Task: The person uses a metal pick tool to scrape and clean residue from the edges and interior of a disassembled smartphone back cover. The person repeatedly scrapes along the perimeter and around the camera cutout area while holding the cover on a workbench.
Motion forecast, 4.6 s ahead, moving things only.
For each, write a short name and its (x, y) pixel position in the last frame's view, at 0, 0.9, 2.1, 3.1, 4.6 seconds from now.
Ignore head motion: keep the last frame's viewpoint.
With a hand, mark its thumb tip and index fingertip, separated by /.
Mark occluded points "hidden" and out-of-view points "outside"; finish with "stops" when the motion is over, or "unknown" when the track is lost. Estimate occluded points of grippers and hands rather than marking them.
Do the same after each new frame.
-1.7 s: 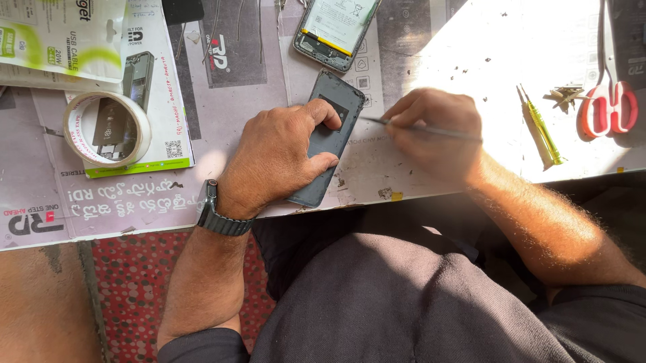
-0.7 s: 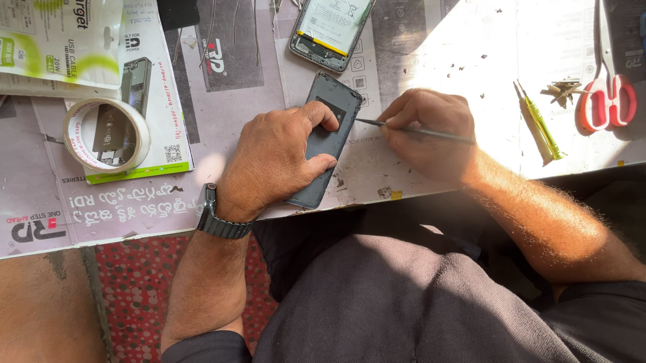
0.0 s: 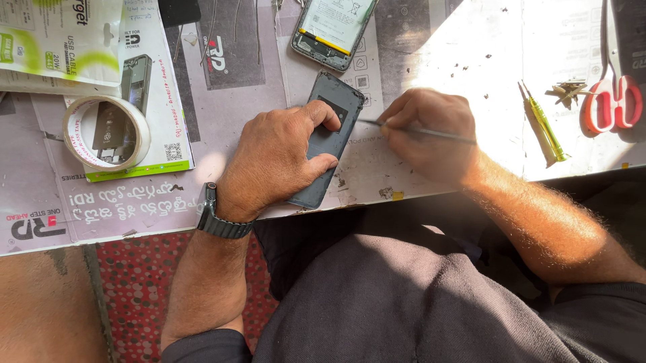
left hand: (335, 162)/(332, 126) (335, 162)/(333, 127) (346, 150)/(341, 113) stops
right hand: (388, 117)/(398, 123) (387, 122)/(400, 123) (394, 122)/(407, 125) stops

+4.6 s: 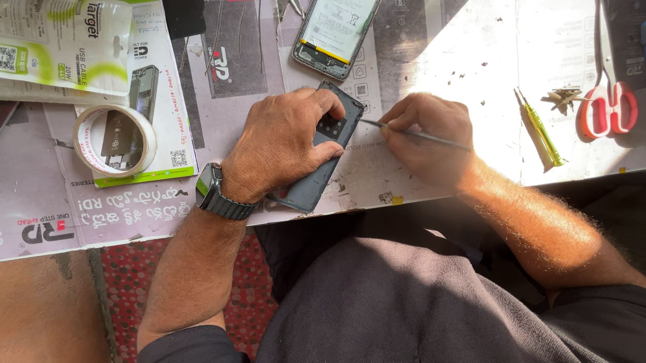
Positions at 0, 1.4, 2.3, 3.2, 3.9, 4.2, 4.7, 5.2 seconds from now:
dark grey phone back cover: (321, 147) (320, 148) (316, 151) (317, 153) (317, 161) (318, 158) (316, 153) (299, 139)
metal tweezers: (416, 134) (440, 112) (379, 131) (496, 77) (415, 150) (428, 146) (424, 144) (414, 162)
left hand: (342, 153)/(336, 116) (342, 153)/(339, 118) (338, 157)/(336, 122) (339, 159)/(339, 125) (337, 160)/(333, 125) (335, 163)/(329, 131) (334, 161)/(327, 135) (326, 147)/(341, 114)
right hand: (389, 123)/(401, 127) (404, 108)/(421, 103) (372, 120)/(356, 110) (486, 69)/(506, 74) (379, 153)/(378, 141) (392, 146)/(393, 135) (385, 144)/(398, 137) (379, 160)/(388, 154)

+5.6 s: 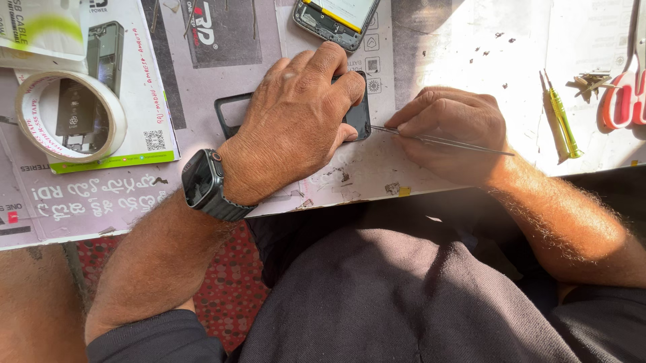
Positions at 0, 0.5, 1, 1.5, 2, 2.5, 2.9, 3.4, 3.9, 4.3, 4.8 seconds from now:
dark grey phone back cover: (294, 117) (294, 117) (297, 116) (299, 114) (299, 113) (296, 114) (293, 115) (292, 117) (291, 124) (297, 127) (306, 123)
metal tweezers: (442, 141) (445, 133) (447, 132) (448, 132) (447, 131) (483, 135) (393, 137) (411, 178) (514, 143) (427, 160) (425, 158)
left hand: (357, 137)/(355, 90) (358, 138)/(351, 94) (361, 139)/(353, 97) (360, 138)/(353, 100) (359, 139)/(352, 103) (357, 137)/(350, 102) (351, 139)/(344, 103) (353, 139)/(344, 102) (353, 135)/(342, 95) (357, 132)/(339, 87) (356, 131)/(338, 82)
right hand: (396, 135)/(414, 132) (396, 135)/(414, 130) (396, 134)/(418, 132) (400, 134)/(417, 131) (399, 139)/(418, 135) (430, 130)/(423, 132) (378, 137)/(368, 125) (400, 163)/(387, 148) (488, 112)/(467, 142) (391, 150)/(395, 137) (391, 139)/(409, 138)

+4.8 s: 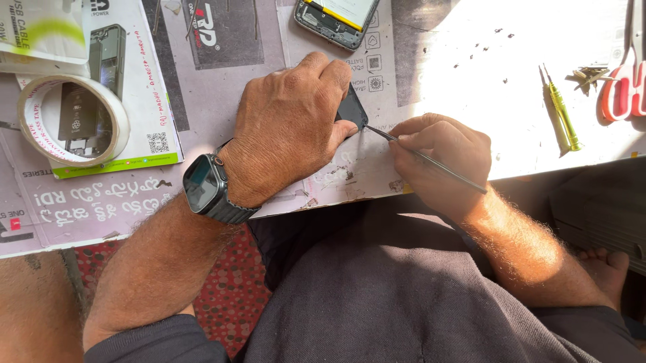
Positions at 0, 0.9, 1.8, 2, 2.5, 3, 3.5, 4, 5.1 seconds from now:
dark grey phone back cover: (305, 126) (303, 123) (303, 122) (303, 122) (301, 121) (298, 124) (290, 128) (295, 136) (281, 138)
metal tweezers: (426, 158) (428, 151) (426, 159) (430, 157) (458, 142) (448, 133) (480, 128) (514, 140) outside
left hand: (355, 133)/(336, 83) (357, 133)/(336, 89) (356, 132)/(335, 91) (356, 131)/(335, 92) (355, 133)/(335, 94) (357, 134)/(335, 93) (355, 139)/(357, 91) (401, 127)/(420, 111) (317, 171)/(312, 111)
right hand: (391, 140)/(410, 139) (393, 135)/(407, 133) (390, 142)/(407, 140) (393, 139)/(413, 140) (409, 123)/(429, 120) (405, 143)/(416, 125) (428, 129)/(446, 117) (467, 134)/(476, 121) (620, 178)/(601, 150)

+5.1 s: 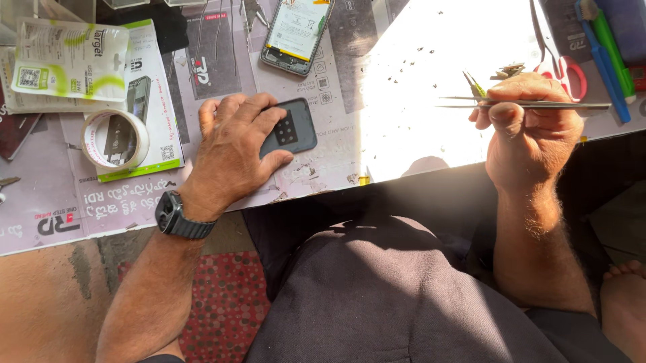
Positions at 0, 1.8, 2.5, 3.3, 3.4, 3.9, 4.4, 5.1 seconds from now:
dark grey phone back cover: (260, 136) (252, 120) (254, 120) (251, 125) stops
metal tweezers: (525, 104) (367, 128) stops
yellow-green screwdriver: (478, 91) (478, 91) (482, 92) (482, 79) (482, 77) (481, 64) stops
left hand: (292, 161)/(282, 115) (284, 113)/(267, 94) (285, 115)/(268, 99) (284, 117)/(268, 102) stops
right hand: (503, 113)/(495, 100) outside (468, 84)/(475, 52) (442, 58)/(430, 58) (437, 37)/(426, 34) (455, 55)/(439, 60) (383, 77)/(366, 70) (410, 16)/(399, 16)

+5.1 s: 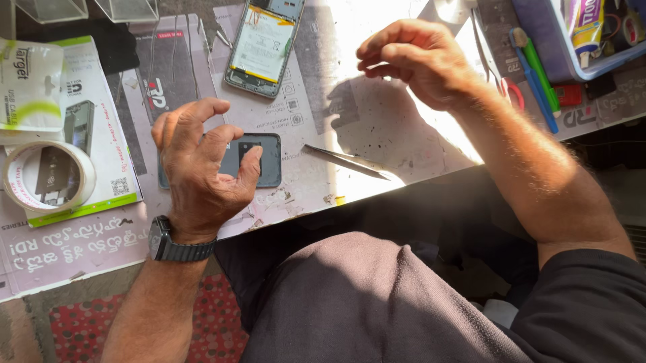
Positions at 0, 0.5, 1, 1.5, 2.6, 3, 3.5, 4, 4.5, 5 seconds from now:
dark grey phone back cover: (220, 161) (216, 162) (220, 162) (222, 162) (223, 168) (220, 171) (223, 175) (258, 176) stops
metal tweezers: (351, 162) (351, 162) (351, 162) (351, 162) (351, 162) (351, 162) (398, 135) (354, 187) (352, 197) (362, 169)
left hand: (259, 150)/(241, 136) (258, 152)/(241, 136) (260, 152)/(243, 136) (262, 153)/(245, 137) (263, 159)/(249, 148) (251, 151)/(233, 142) (244, 210)/(231, 159) (260, 198)/(267, 152) (286, 201)/(267, 153) (293, 205)/(275, 160)
right hand: (384, 46)/(373, 45) (355, 71)/(340, 61) (333, 12)/(323, 12) (355, 79)/(336, 71) outside (384, 148)/(388, 123) (402, 135)/(400, 125) (343, 193)/(342, 172) (342, 199)/(345, 195) (351, 175)/(356, 169)

